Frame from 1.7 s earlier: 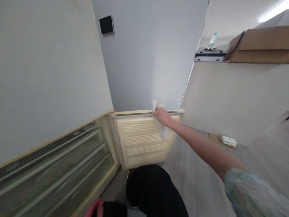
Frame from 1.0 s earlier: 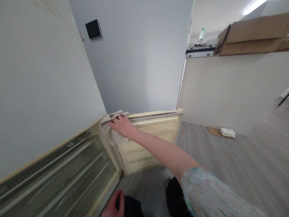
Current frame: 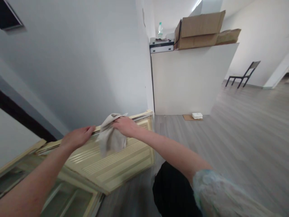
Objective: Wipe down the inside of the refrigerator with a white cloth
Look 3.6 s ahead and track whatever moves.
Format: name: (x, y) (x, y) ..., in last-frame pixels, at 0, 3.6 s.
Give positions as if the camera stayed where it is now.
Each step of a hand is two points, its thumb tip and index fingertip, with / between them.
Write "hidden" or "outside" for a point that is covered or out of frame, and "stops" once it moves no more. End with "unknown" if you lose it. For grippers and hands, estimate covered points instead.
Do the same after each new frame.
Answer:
white cloth: (111, 134) (92, 151)
right hand: (115, 127)/(114, 127) (98, 156)/(94, 156)

